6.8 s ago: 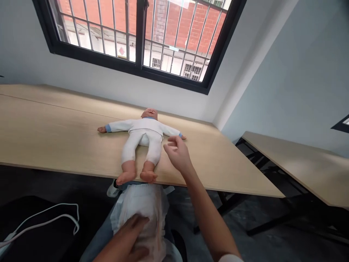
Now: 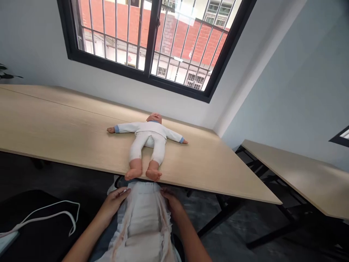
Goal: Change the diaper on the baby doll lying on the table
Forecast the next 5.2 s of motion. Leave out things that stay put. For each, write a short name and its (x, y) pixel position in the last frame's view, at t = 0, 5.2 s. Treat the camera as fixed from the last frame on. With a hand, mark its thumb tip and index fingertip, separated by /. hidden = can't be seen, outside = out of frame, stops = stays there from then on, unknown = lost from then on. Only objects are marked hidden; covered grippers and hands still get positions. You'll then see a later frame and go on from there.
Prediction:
white disposable diaper: (143, 224) (146, 163)
right hand: (162, 191)/(162, 191) (136, 160)/(140, 148)

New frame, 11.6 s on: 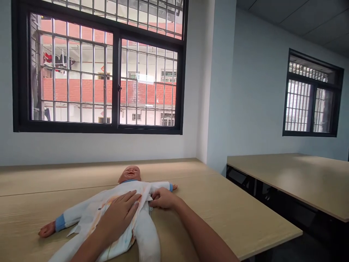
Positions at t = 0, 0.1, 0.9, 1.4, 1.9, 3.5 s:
right hand: (152, 206)/(153, 205) (151, 200)/(154, 203) (151, 215)/(148, 207) (152, 204)/(152, 200) (154, 205)/(152, 206) (153, 206)/(154, 196)

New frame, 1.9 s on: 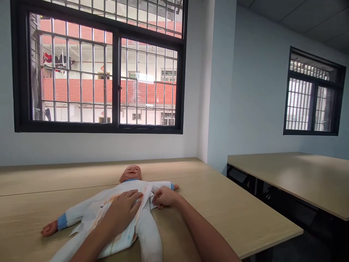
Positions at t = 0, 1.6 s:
right hand: (155, 204)/(154, 204) (154, 204)/(156, 194)

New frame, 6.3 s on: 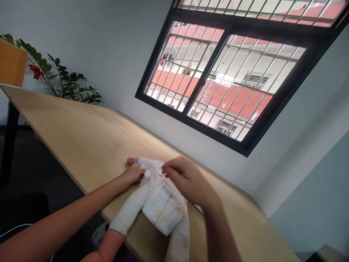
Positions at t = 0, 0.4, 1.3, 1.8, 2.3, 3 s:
left hand: (147, 171)/(147, 171) (147, 169)/(145, 169) (146, 169)/(144, 169) (157, 170)/(152, 171) (166, 176)/(164, 179) (170, 186)/(169, 189)
right hand: (169, 173)/(162, 177) (149, 184)/(147, 192) (153, 179)/(152, 188) (158, 180)/(153, 179) (171, 173)/(171, 165) (175, 165)/(175, 165)

